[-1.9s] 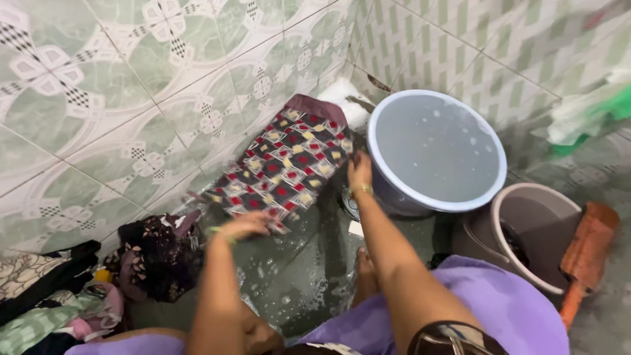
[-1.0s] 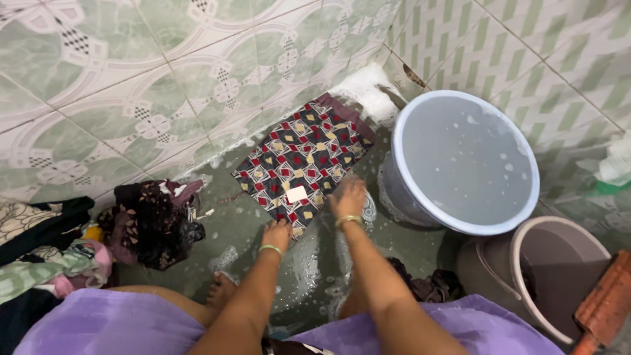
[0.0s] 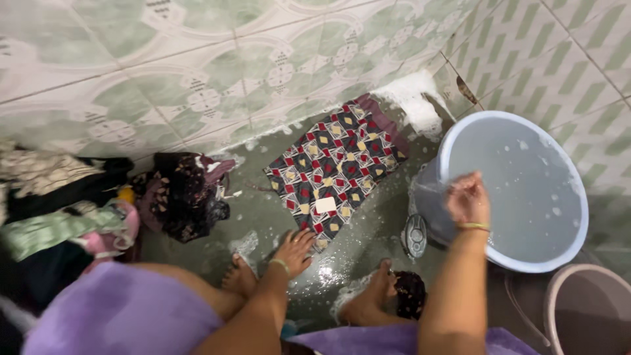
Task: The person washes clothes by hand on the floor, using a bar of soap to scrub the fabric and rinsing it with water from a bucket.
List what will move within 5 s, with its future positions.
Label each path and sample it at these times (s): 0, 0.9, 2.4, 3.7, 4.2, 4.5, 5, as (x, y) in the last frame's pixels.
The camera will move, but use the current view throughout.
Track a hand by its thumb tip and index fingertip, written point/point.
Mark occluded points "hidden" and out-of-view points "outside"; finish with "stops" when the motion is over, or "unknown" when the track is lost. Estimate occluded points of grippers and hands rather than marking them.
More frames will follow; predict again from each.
maroon and diamond-patterned garment: (335, 170) (330, 161) (326, 165) (332, 159) stops
white bar of soap: (325, 205) (353, 126) (307, 190) (274, 177) (264, 189) (287, 133) (271, 157)
left hand: (312, 259)/(313, 238) (307, 263)/(309, 236) (310, 258)/(302, 231) stops
right hand: (483, 179)/(494, 171) (344, 156)/(341, 144) (320, 205)/(316, 196) (280, 187)/(275, 167) (270, 196)/(257, 175) (286, 154)/(291, 138) (276, 175)/(275, 151)

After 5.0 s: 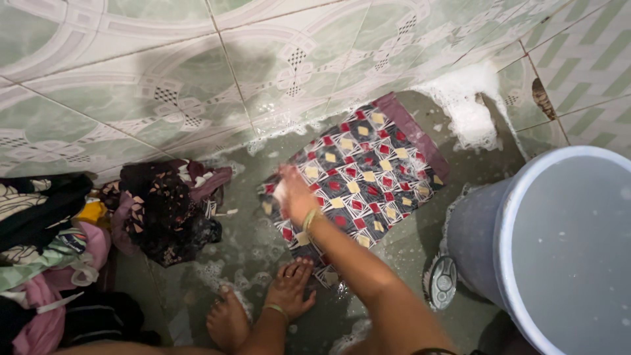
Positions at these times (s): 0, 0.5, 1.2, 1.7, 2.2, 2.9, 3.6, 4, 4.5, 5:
maroon and diamond-patterned garment: (353, 180) (355, 182) (347, 188) (342, 189) (372, 186) (362, 211) (362, 210) (353, 212) (352, 210) (347, 213)
white bar of soap: (281, 190) (286, 230) (380, 196) (359, 177) (347, 184) (331, 195) (315, 201) (344, 165) (349, 186) (348, 192)
left hand: (314, 294)/(309, 263) (314, 293)/(308, 263) (314, 290)/(311, 260) (319, 278)/(309, 251) (322, 260)/(321, 250) (316, 288)/(318, 277) (321, 285)/(320, 278) (322, 285)/(321, 270) (321, 278)/(320, 255) (320, 278)/(316, 268)
right hand: (287, 196)/(288, 167) (290, 229)/(285, 202) (366, 203)/(387, 186) (352, 180)/(373, 165) (334, 211)/(332, 206) (327, 207)/(330, 181) (315, 204)/(316, 179) (328, 183)/(335, 156) (347, 190)/(360, 171) (344, 202)/(354, 176)

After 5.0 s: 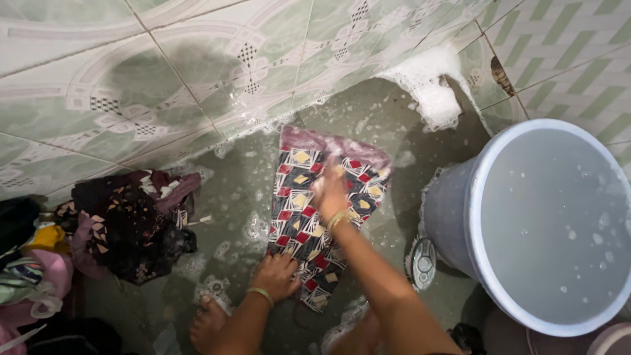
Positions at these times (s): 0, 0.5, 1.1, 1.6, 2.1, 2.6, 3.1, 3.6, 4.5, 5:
maroon and diamond-patterned garment: (320, 207) (321, 206) (322, 203) (322, 203) (303, 230) (301, 298) (308, 258) (346, 187) (334, 164) (333, 162)
white bar of soap: (318, 185) (309, 181) (269, 222) (283, 215) (311, 201) (327, 239) (390, 209) (421, 228) (326, 216) (334, 202)
left hand: (297, 276)/(292, 267) (298, 275)/(292, 265) (298, 278)/(292, 267) (297, 278)/(291, 266) (292, 267)/(274, 240) (300, 249)/(290, 227) (253, 173)/(251, 166) (304, 254)/(313, 248) (304, 282)/(298, 254) (297, 280)/(291, 251)
right hand: (315, 196)/(324, 168) (318, 183)/(323, 162) (273, 216)/(265, 184) (282, 212)/(284, 186) (307, 211)/(319, 192) (313, 257)/(310, 243) (385, 219)/(384, 216) (430, 221)/(416, 223) (393, 187)/(397, 171) (340, 192)/(342, 172)

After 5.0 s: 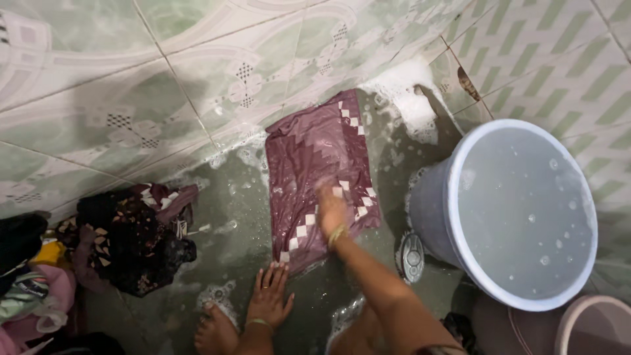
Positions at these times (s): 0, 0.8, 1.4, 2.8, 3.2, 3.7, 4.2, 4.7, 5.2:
white bar of soap: (323, 215) (334, 193) (317, 208) (335, 211) (322, 222) (305, 236) (289, 250) (311, 210) (320, 190)
right hand: (328, 205)/(328, 186) (332, 188)/(348, 173) (315, 212)/(320, 191) (333, 209)/(346, 193) (335, 207)/(335, 194) (293, 245)/(279, 234) (297, 256)/(289, 242) (303, 219)/(312, 195) (313, 203)/(328, 180)

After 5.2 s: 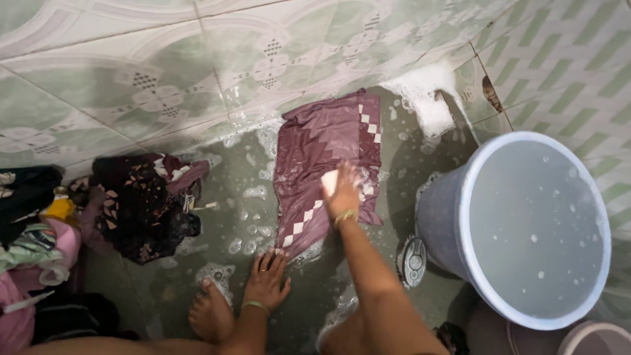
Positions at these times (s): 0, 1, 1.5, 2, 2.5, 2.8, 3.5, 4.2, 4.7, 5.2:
maroon and diamond-patterned garment: (327, 168) (311, 210) (313, 209) stops
white bar of soap: (329, 181) hidden hidden (349, 179) (313, 171) (271, 216) (290, 159) (274, 214) (294, 203) (302, 198)
left hand: (290, 280)/(286, 255) (285, 312)/(303, 302) (290, 319)/(301, 300) (288, 319)/(301, 296) (290, 320)/(300, 298) (292, 319)/(302, 297) (292, 319)/(302, 298) (292, 316)/(302, 296) (290, 316)/(299, 296) (296, 304)/(307, 273)
right hand: (322, 194)/(339, 172) (328, 175)/(321, 168) (341, 182)/(343, 167) (340, 180)/(355, 164) (302, 174)/(315, 151) (279, 217)/(268, 188) (286, 163)/(293, 145) (277, 211)/(275, 187) (300, 202)/(299, 185) (304, 203)/(311, 184)

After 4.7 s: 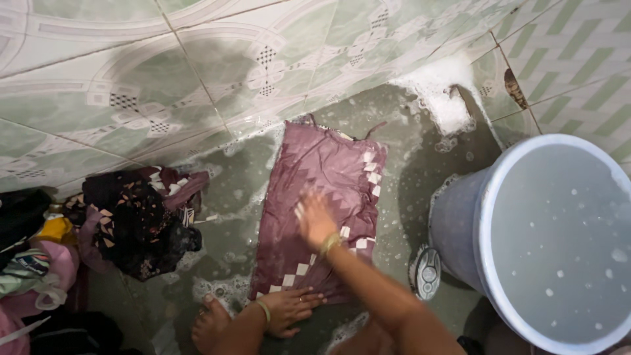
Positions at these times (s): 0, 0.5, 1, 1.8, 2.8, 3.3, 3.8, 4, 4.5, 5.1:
maroon and diamond-patterned garment: (317, 212) (319, 214) (320, 219) (322, 224) (368, 142) (364, 154) (352, 177) (346, 178) (342, 175) (347, 173)
white bar of soap: (301, 212) (309, 205) (318, 254) (363, 244) (423, 227) stops
oval gray scrub brush: (426, 272) (426, 272) (426, 272) (426, 272) (400, 241) (401, 240) (353, 252) (363, 233) (387, 182) (330, 227)
left hand: (296, 332)/(306, 310) (302, 319)/(313, 286) (305, 315)/(312, 282) (305, 317)/(316, 279) (392, 179)/(383, 147) (331, 242)/(345, 235) (315, 324)/(335, 291) (305, 331)/(323, 297) (306, 327)/(329, 290) (307, 330)/(330, 291)
right hand: (305, 213)/(303, 196) (310, 213)/(317, 193) (322, 263)/(327, 239) (376, 242)/(380, 224) (391, 237)/(413, 231) (392, 239)/(413, 233) (352, 260)/(345, 243) (352, 237)/(348, 217) (359, 190)/(357, 165) (319, 218)/(317, 195)

